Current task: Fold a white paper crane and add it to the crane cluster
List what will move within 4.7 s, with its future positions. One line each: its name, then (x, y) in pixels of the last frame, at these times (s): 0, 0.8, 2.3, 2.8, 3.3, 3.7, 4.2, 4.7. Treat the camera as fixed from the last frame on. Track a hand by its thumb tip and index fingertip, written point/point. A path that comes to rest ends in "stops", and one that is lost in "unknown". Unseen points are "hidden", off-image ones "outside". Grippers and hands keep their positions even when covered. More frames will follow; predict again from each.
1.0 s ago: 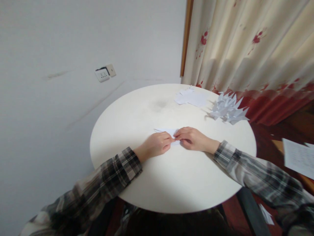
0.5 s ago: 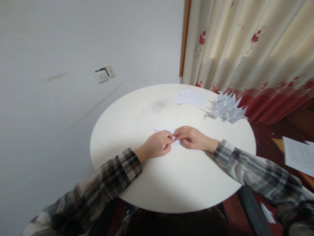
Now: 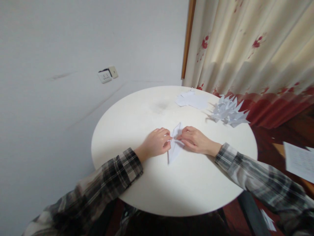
left hand: (168, 143)/(172, 140) (172, 145)/(175, 144) (174, 143)/(172, 147) (174, 144)/(171, 147) (173, 144)/(170, 146) (172, 144)/(176, 142) stops
right hand: (182, 142)/(176, 141) (180, 153)/(177, 148) (178, 140)/(181, 145) (179, 141)/(182, 145) stops

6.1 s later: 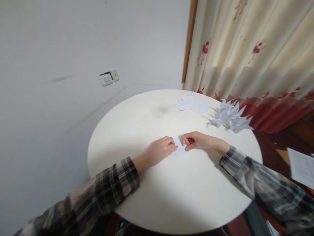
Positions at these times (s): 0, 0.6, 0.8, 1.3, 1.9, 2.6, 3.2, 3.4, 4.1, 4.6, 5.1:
left hand: (176, 150)/(176, 150) (175, 151)/(176, 147) (175, 150)/(175, 147) (170, 140)/(171, 140) (171, 148)/(170, 141) (169, 151)/(163, 141) (178, 151)/(172, 134) (178, 150)/(172, 135) (177, 153)/(175, 137) stops
right hand: (186, 151)/(185, 147) (182, 151)/(180, 150) (184, 151)/(177, 149) (184, 151)/(177, 152) (184, 151)/(177, 151) (184, 152)/(177, 152) (183, 151)/(176, 153) (183, 151)/(176, 153) (184, 154)/(175, 155) stops

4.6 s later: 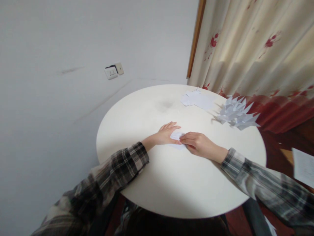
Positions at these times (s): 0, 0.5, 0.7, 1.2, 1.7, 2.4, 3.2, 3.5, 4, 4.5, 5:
partly folded white paper: (177, 138) (178, 138) (177, 138) (177, 139) (178, 140) (178, 144) (177, 143) (177, 143) (176, 143) stops
left hand: (181, 144)/(180, 128) (182, 145)/(180, 128) (181, 145)/(180, 128) (173, 147)/(177, 127) (170, 143)/(172, 124) (173, 133)/(167, 121) (173, 130)/(168, 120) (173, 129)/(169, 121) (176, 131)/(176, 120) (175, 126)/(175, 124) (171, 120)/(173, 119)
right hand: (186, 145)/(180, 146) (187, 145)/(180, 145) (187, 144)/(180, 146) (188, 146)/(180, 146) (188, 146)/(180, 146) (186, 149)/(177, 147) (186, 150)/(176, 148) (186, 150)/(176, 148) (184, 150)/(175, 148) stops

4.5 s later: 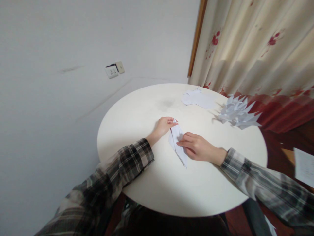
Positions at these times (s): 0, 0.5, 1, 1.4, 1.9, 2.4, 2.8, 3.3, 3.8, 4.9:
partly folded white paper: (177, 142) (177, 141) (182, 139) (184, 136) (185, 133) (185, 132) (184, 132) (184, 131) (186, 132) (188, 132)
left hand: (178, 124)/(178, 122) (174, 118)/(176, 117) (178, 138)/(181, 137) (180, 137)/(183, 137) (183, 137)/(186, 138) (183, 137)/(185, 139) (183, 136)/(184, 133) (180, 138)/(185, 137) (173, 135)/(175, 130) (176, 132)/(174, 128)
right hand: (185, 148)/(176, 146) (185, 148)/(176, 146) (190, 139)/(182, 136) (188, 133)/(185, 130) (186, 132)/(186, 128) (187, 133)/(187, 133) (187, 136)/(185, 137) (190, 143)/(186, 141) (196, 146)/(193, 144) (211, 151)/(207, 145)

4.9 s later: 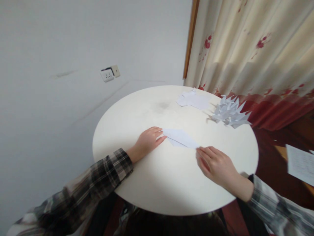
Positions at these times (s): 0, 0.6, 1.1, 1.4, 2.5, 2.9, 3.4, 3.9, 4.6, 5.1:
left hand: (165, 138)/(164, 134) (173, 143)/(176, 144) (174, 130)/(178, 129) (176, 135)/(178, 138) (173, 144)/(177, 144) (172, 151)/(175, 145) (172, 148)/(173, 148) (173, 147)/(172, 147) (174, 143)/(172, 145) (175, 145)/(174, 146)
right hand: (200, 158)/(196, 152) (196, 153)/(193, 152) (192, 115)/(180, 125) (185, 125)/(189, 115) (179, 134)/(179, 133) (178, 142)/(176, 142) (177, 150)/(177, 146) (178, 146)/(180, 147) (177, 141)/(180, 146) (177, 143)/(179, 146)

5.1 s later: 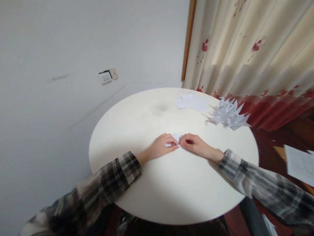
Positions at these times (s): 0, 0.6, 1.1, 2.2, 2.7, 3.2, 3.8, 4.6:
right hand: (181, 144)/(183, 148) (180, 142)/(184, 146) (181, 143)/(186, 146) stops

